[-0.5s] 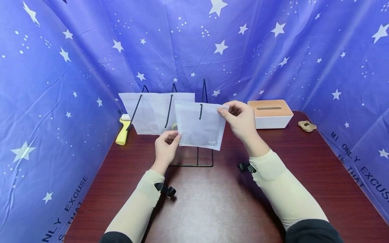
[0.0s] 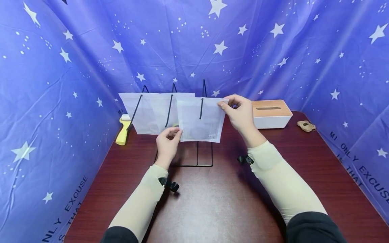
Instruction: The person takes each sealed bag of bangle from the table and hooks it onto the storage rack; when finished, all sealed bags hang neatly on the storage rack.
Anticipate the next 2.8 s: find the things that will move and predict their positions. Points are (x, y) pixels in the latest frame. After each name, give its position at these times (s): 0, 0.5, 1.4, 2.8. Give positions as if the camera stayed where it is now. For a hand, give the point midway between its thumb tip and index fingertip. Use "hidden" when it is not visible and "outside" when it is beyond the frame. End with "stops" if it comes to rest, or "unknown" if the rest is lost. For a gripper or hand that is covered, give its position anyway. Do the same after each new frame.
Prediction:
translucent white sealed bag with bangle: (201, 120) (200, 116) (199, 114) (206, 114)

